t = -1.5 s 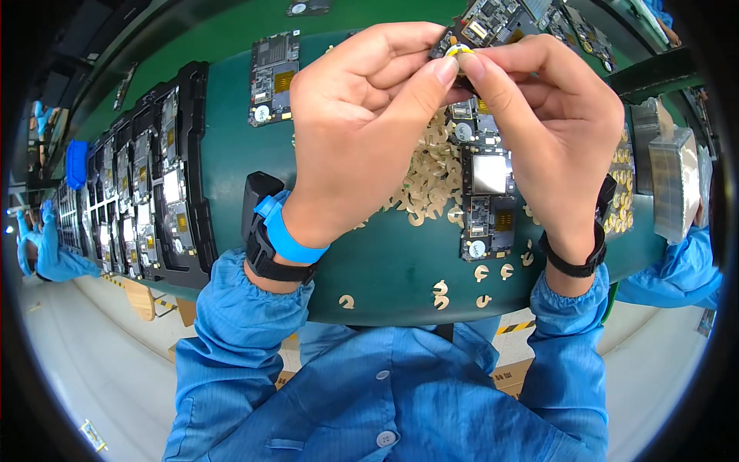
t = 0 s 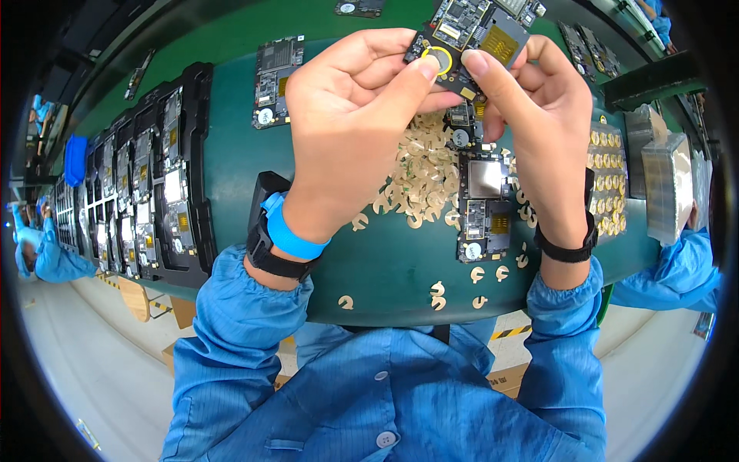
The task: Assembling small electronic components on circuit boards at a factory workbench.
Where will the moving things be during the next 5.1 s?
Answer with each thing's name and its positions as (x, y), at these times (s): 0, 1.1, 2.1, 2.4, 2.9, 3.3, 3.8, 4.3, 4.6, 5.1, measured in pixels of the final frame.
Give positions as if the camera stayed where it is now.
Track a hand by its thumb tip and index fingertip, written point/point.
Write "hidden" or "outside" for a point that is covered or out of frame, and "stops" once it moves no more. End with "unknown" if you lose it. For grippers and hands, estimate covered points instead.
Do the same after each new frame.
black circuit board: (473, 40) (505, 21) (617, 38) stops
yellow-rimmed coin battery: (435, 61) (415, 80) hidden hidden hidden hidden hidden hidden hidden hidden
yellow-rimmed coin battery: hidden hidden hidden hidden hidden hidden (589, 242) (573, 252) (502, 204) (440, 80)
left hand: (425, 62)/(429, 38) (415, 81)/(424, 62) (457, 110)/(465, 105) (460, 112)/(469, 109) (463, 120)/(474, 114) (461, 119)/(471, 113) (461, 120)/(469, 114) (490, 156)/(495, 155) (517, 186)/(517, 193) (431, 73)/(437, 69)
right hand: (477, 58)/(507, 71) (440, 75)/(440, 54) (586, 161)/(588, 150) (603, 178)/(602, 165) (606, 215)/(612, 203) (617, 204)/(619, 194) (604, 252)/(610, 248) (574, 256)/(581, 254) (516, 213)/(532, 214) (453, 101)/(451, 86)

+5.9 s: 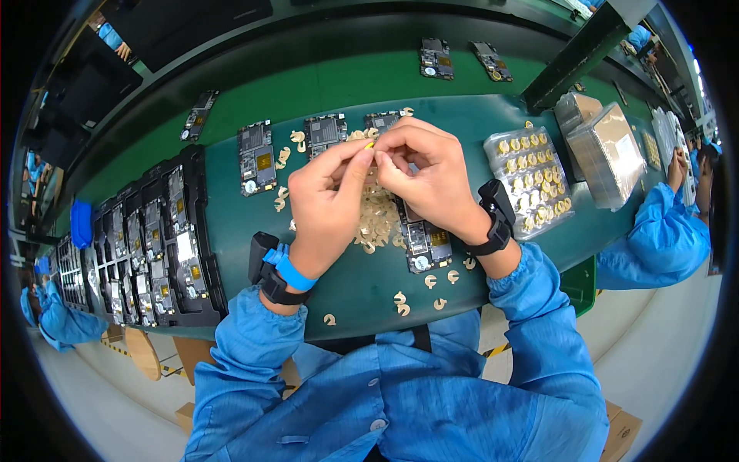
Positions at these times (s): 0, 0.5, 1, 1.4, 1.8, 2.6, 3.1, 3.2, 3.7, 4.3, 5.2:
black circuit board: (425, 237) (425, 237) (425, 237) (425, 237) (425, 237) (425, 237) (425, 237) (422, 230) (428, 224) (416, 121) (395, 104)
yellow-rimmed coin battery: (371, 146) (368, 139) (372, 154) (374, 139) (373, 150) (377, 142) (401, 149) (406, 150) (428, 156) (489, 53) (374, 143)
left hand: (369, 153)/(371, 142) (356, 149)/(356, 134) (375, 162)/(365, 144) (368, 146)/(376, 140) (363, 141)/(368, 136) (368, 148)/(370, 144) (379, 175)/(383, 178) (387, 193)/(387, 193) (394, 187)/(387, 186) (379, 150)/(394, 136) (362, 154)/(365, 118)
right hand: (381, 160)/(383, 152) (375, 146)/(369, 148) (382, 149)/(377, 151) (385, 143)/(383, 145) (381, 163)/(385, 163) (390, 139)/(389, 134) (422, 200)/(421, 147) (426, 218)/(422, 162) (435, 215)/(437, 158) (451, 89)/(492, 53) (388, 143)/(386, 135)

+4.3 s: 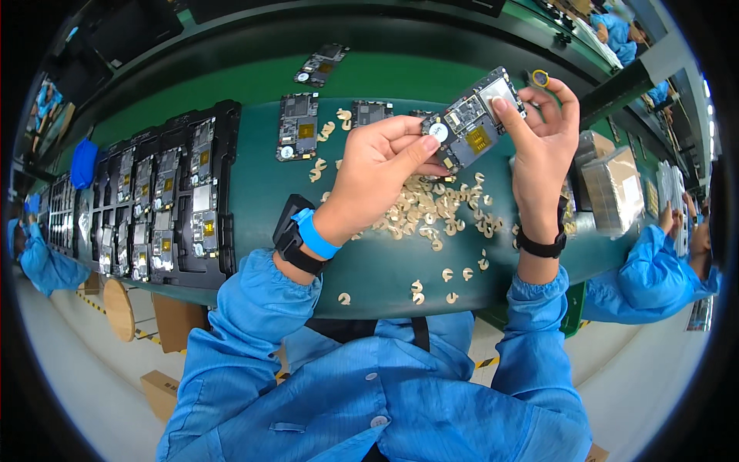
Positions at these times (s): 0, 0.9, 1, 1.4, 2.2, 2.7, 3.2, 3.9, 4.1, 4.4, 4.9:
black circuit board: (473, 120) (460, 101) (460, 101) (459, 102) (461, 101) (453, 100) (446, 98) stops
yellow-rimmed coin battery: (539, 79) (431, 131) (430, 132) (429, 131) (425, 130) (418, 126) stops
left hand: (435, 138)/(446, 131) (419, 139)/(425, 108) (418, 139)/(424, 108) (419, 139)/(424, 108) (419, 139)/(420, 109) (410, 135)/(410, 106) (403, 130)/(405, 100) (407, 133)/(407, 106) (407, 133)/(410, 111) (411, 137)/(409, 108) (406, 127)/(408, 104)
right hand: (504, 101)/(539, 79) (445, 134)/(442, 126) (443, 136)/(440, 128) (441, 137)/(438, 131) (437, 141)/(441, 132) (433, 141)/(434, 126) (425, 145)/(422, 124) (430, 143)/(427, 122) stops

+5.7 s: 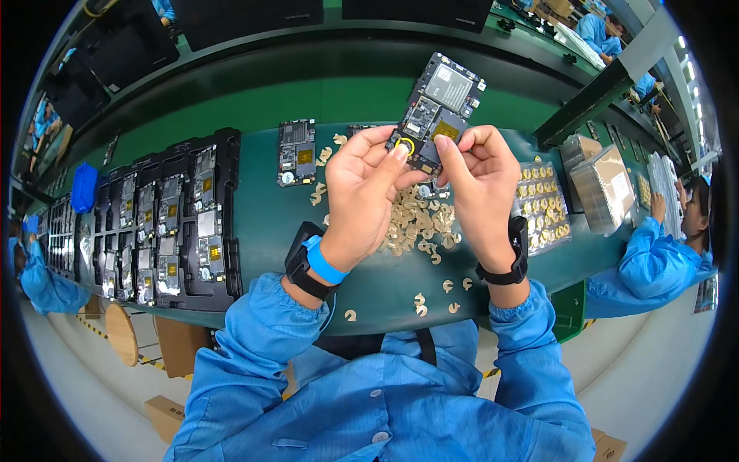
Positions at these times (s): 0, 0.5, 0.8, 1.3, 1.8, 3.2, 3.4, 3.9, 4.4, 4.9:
black circuit board: (436, 112) (436, 114) (493, 88) (465, 82) (534, 105) stops
black circuit board: (375, 98) (375, 98) (375, 98) (385, 109) (396, 120) (432, 134) (439, 137) (430, 123) (388, 145) (387, 150)
yellow-rimmed coin battery: (404, 148) (410, 147) (486, 100) hidden hidden hidden hidden hidden hidden hidden
yellow-rimmed coin battery: hidden hidden hidden hidden hidden hidden (539, 227) (437, 161) (423, 142) (430, 152)
left hand: (401, 149)/(403, 128) (412, 154)/(409, 127) (418, 170)/(417, 140) (435, 167)/(442, 156) (427, 147)/(422, 151) (397, 150)/(409, 147) (403, 152)/(415, 152) (416, 169)/(419, 161) (408, 144)/(405, 153) (413, 149)/(410, 152)
right hand: (440, 141)/(459, 147) (443, 139)/(463, 135) (500, 90)/(508, 87) (458, 90)/(472, 67) (436, 129)/(439, 111) (542, 237)/(545, 223) (541, 237)/(544, 226) (450, 165)/(443, 158) (436, 142)/(435, 145) (439, 151)/(442, 155)

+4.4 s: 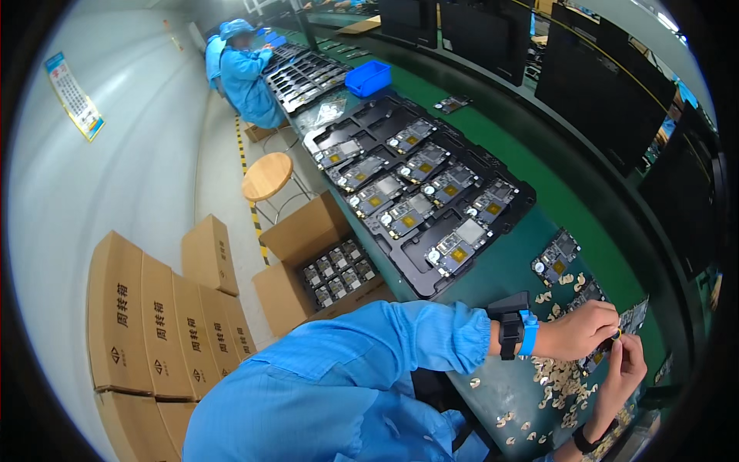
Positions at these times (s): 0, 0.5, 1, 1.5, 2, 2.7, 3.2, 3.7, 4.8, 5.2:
yellow-rimmed coin battery: (617, 335) (612, 344) (601, 336) (605, 328) (604, 331) (602, 320) (604, 331) (612, 334) (603, 337) (602, 337)
left hand: (613, 329)/(606, 331) (611, 334)/(606, 333) (594, 333)/(597, 330) (600, 324)/(600, 325) (605, 323)/(604, 332) (603, 311)/(605, 318) (600, 326)/(603, 328) (602, 327)/(612, 321) stops
right hand: (619, 341)/(617, 342) (613, 348)/(612, 352) (595, 346)/(597, 344) (607, 338)/(611, 338) (604, 343)/(610, 341) (580, 363)/(586, 367) (603, 340)/(607, 336) (614, 339)/(611, 340) (606, 344)/(604, 345) (606, 343)/(603, 346)

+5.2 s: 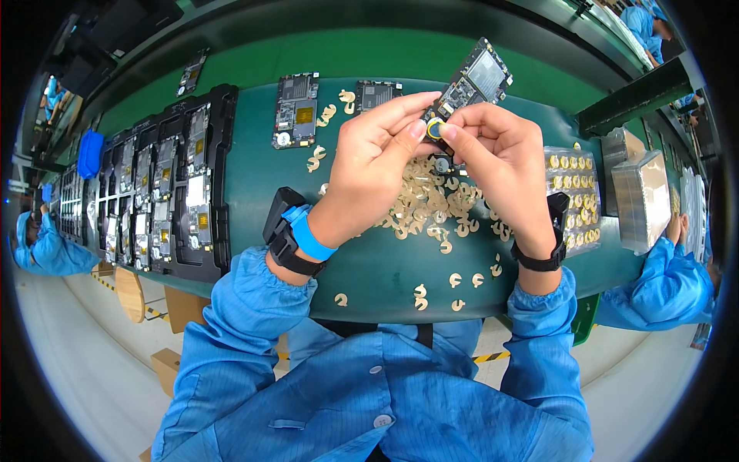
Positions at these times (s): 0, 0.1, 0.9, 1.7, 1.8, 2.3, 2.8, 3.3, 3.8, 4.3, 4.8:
black circuit board: (470, 91) (473, 93) (463, 98) (454, 102) (460, 100) (472, 82) (497, 66) (443, 50) (422, 31) (428, 22) (428, 22)
yellow-rimmed coin battery: (435, 129) (436, 130) (429, 125) (417, 123) (420, 123) (409, 110) (423, 122) (460, 105) hidden hidden hidden
left hand: (424, 125)/(437, 95) (425, 126)/(438, 95) (425, 128)/(435, 95) (415, 120)/(422, 88) (415, 121)/(423, 89) (406, 110)/(407, 76) (419, 124)/(419, 92) (409, 108)/(404, 82) (401, 93)/(397, 72) (304, 66)/(301, 50) (366, 84)/(368, 68)
right hand: (448, 131)/(450, 136) (447, 132)/(450, 136) (439, 131)/(444, 134) (440, 140)/(433, 123) (441, 141)/(433, 123) (457, 110)/(482, 118) (439, 124)/(447, 97) (473, 92)/(478, 96) (456, 40)/(470, 37) (266, 61)/(282, 16) (293, 104)/(315, 72)

